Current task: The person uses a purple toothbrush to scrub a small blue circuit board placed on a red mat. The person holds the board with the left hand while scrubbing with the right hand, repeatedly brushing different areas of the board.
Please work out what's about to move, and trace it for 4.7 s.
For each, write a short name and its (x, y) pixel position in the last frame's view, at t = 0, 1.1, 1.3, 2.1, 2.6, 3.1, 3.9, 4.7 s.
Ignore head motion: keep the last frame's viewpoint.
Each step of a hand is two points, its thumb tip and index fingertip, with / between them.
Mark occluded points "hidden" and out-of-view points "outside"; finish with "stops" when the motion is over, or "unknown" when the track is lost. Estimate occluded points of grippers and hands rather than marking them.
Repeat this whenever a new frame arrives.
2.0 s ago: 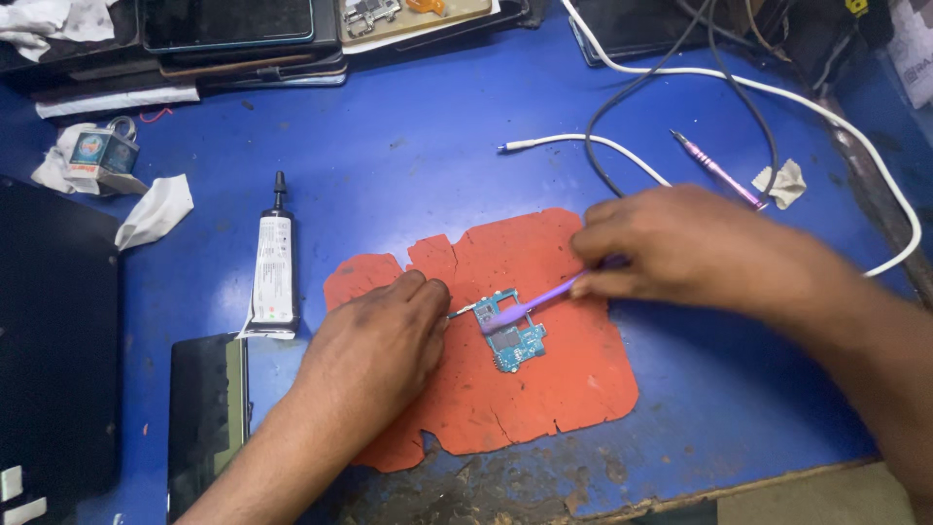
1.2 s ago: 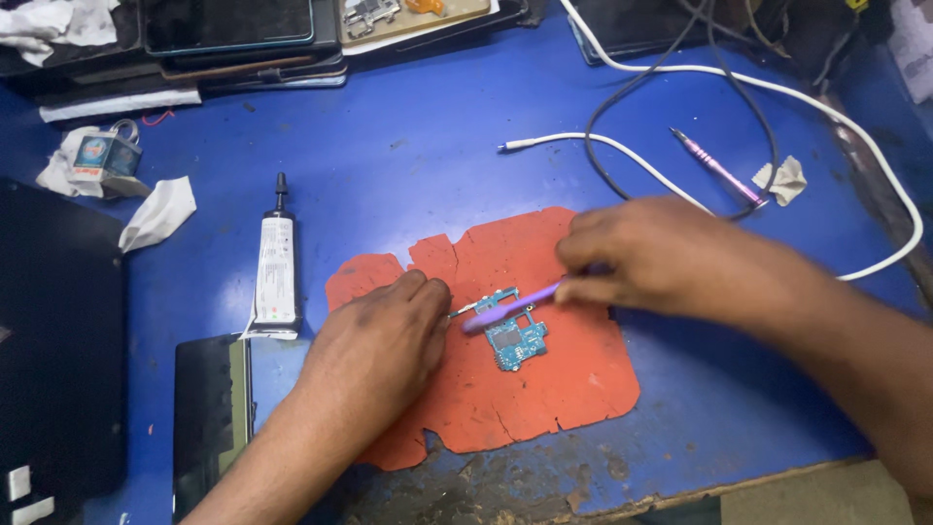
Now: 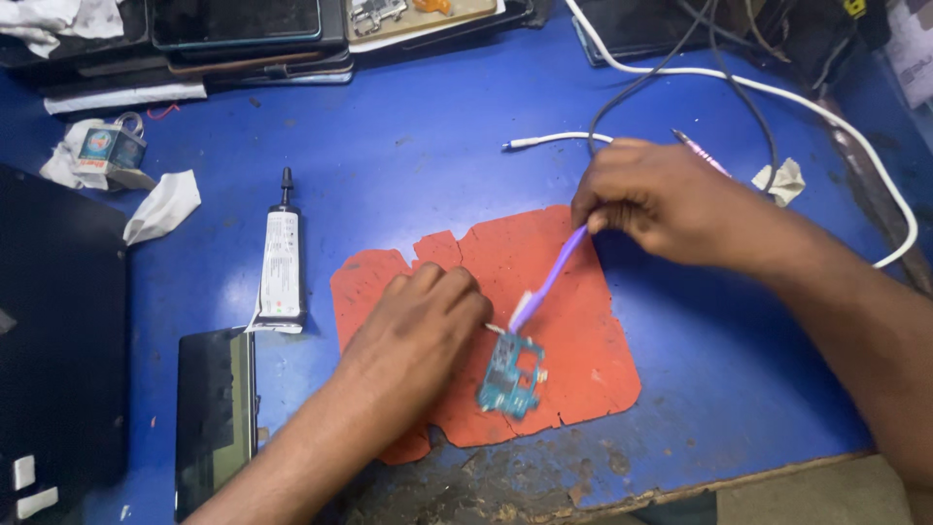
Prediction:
purple toothbrush: (557, 270) (548, 294) (523, 348) (551, 288) (530, 328) (545, 285) (532, 318) (540, 292)
small blue circuit board: (510, 375) (507, 382) (508, 382) (517, 361) stops
left hand: (462, 334)/(474, 317) (450, 366)/(479, 339) (472, 361)/(486, 341) (496, 409)/(501, 316) stops
right hand: (588, 231)/(582, 219) (559, 271)/(573, 253) (554, 295)/(568, 278) (570, 273)/(576, 254) (568, 285)/(572, 269) (566, 268)/(570, 260) (568, 275)/(564, 265) (566, 267)/(567, 256)

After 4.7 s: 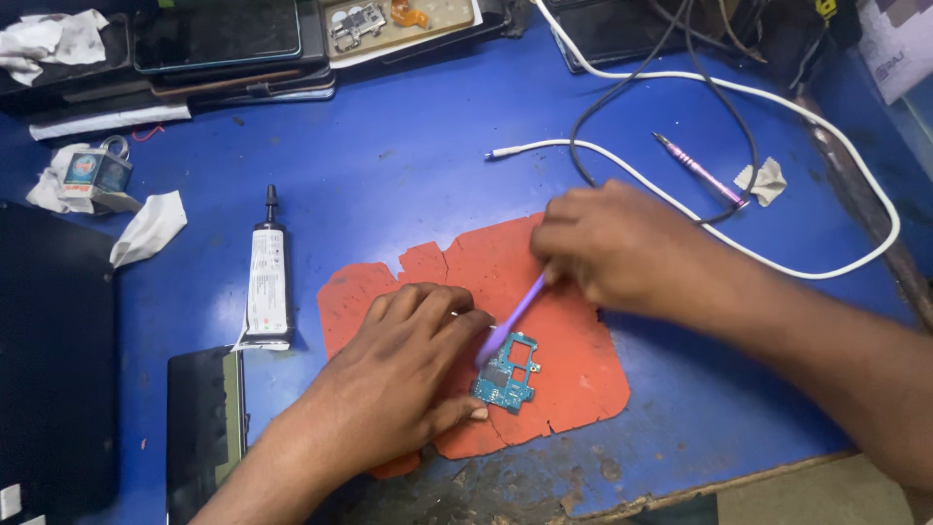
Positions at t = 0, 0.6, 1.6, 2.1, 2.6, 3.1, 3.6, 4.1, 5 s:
purple toothbrush: (526, 302) (530, 290) (516, 322) (535, 289) (513, 334) (536, 286) (516, 333) (531, 292) (537, 281)

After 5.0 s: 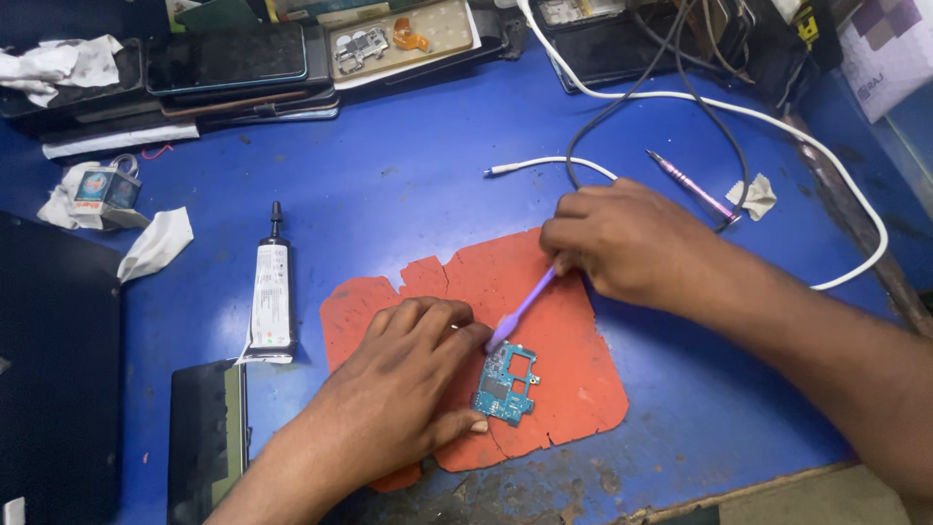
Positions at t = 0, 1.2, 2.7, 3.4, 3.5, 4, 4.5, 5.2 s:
purple toothbrush: (535, 295) (524, 327) (527, 332) (530, 305) (516, 347) (529, 307) (539, 337) (541, 301)
left hand: (481, 434)/(480, 333) (480, 433)/(484, 334) (484, 435)/(485, 335) (445, 379)/(469, 340) (447, 375)/(467, 338) (423, 357)/(452, 328) (433, 336)/(450, 318) (428, 344)/(445, 325)
right hand: (551, 286)/(547, 277) (560, 299)/(552, 293) (573, 295)/(551, 289) (560, 290)/(549, 281) (570, 304)/(548, 299) (557, 289)/(546, 283) (573, 284)/(549, 280) (573, 282)/(557, 273)

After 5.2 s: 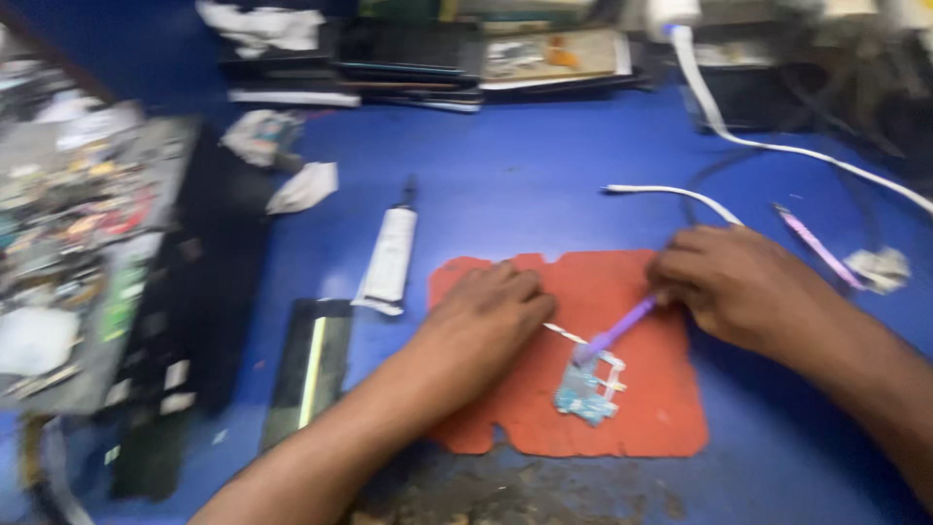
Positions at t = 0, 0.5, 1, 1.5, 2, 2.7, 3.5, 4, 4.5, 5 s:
purple toothbrush: (628, 321) (594, 369) (622, 327) (615, 340) (595, 366) (600, 359) (612, 329) (612, 337) (596, 359) (623, 320)
right hand: (665, 310)/(651, 297) (658, 333)/(642, 322) (653, 311)/(648, 300) (665, 327)/(651, 319) (666, 331)/(650, 325) (645, 324)/(640, 313) (653, 307)/(646, 301) (661, 324)/(648, 315) (661, 328)/(646, 319) (657, 310)/(645, 301)

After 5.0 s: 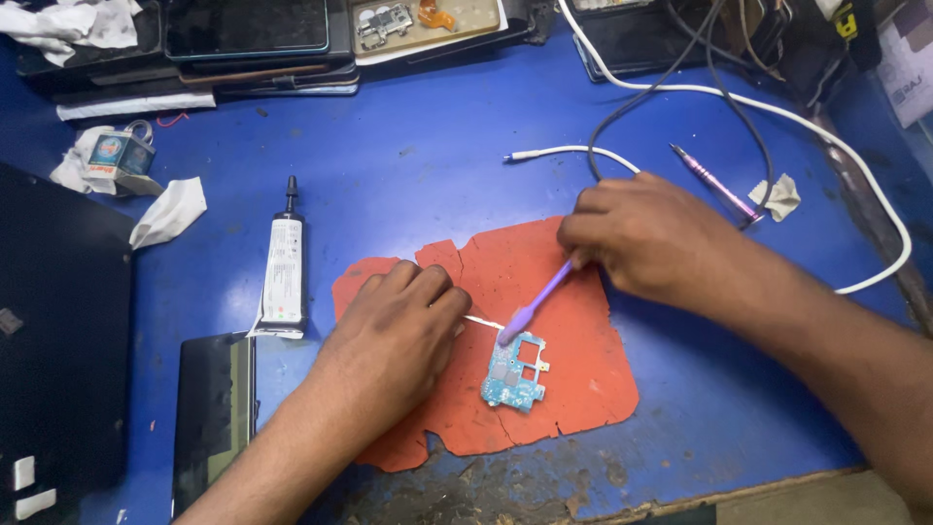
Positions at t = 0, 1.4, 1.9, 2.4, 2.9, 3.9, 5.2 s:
purple toothbrush: (544, 295) (518, 353) (540, 300) (520, 352) (536, 310) (566, 264) (564, 276)
small blue circuit board: (515, 370) (514, 369) (514, 368) (514, 369) (514, 371) (526, 302) (530, 330)
left hand: (445, 335)/(448, 322) (451, 334)/(449, 323) (449, 333)/(449, 322) (451, 333)/(449, 322) (450, 335)/(458, 323) (450, 358)/(468, 343) (483, 367)/(510, 290)
right hand: (575, 278)/(562, 271) (580, 303)/(562, 300) (573, 287)/(562, 279) (569, 307)/(553, 300) (568, 282)/(555, 277) (601, 223)/(605, 206) (587, 252)/(592, 236)

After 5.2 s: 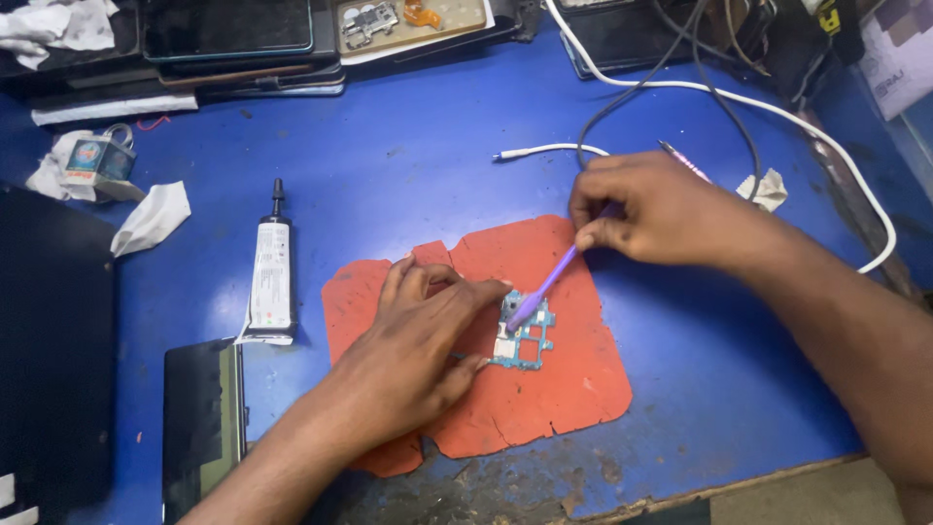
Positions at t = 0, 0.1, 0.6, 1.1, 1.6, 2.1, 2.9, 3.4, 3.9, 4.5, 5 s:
purple toothbrush: (555, 274) (546, 294) (556, 269) (537, 296) (533, 299) (551, 282) (528, 308) (547, 292) (570, 284) (552, 291) (541, 296)
left hand: (476, 369)/(501, 290) (473, 375)/(504, 296) (487, 385)/(508, 300) stops
right hand: (577, 250)/(583, 234) (573, 260)/(578, 244) (568, 250)/(576, 232) (565, 263)/(580, 247) (564, 264)/(576, 247) (567, 271)/(578, 253) (568, 268)/(579, 256) (578, 262)/(582, 247) (583, 268)/(579, 250) (571, 270)/(586, 252) (566, 268)/(576, 256)

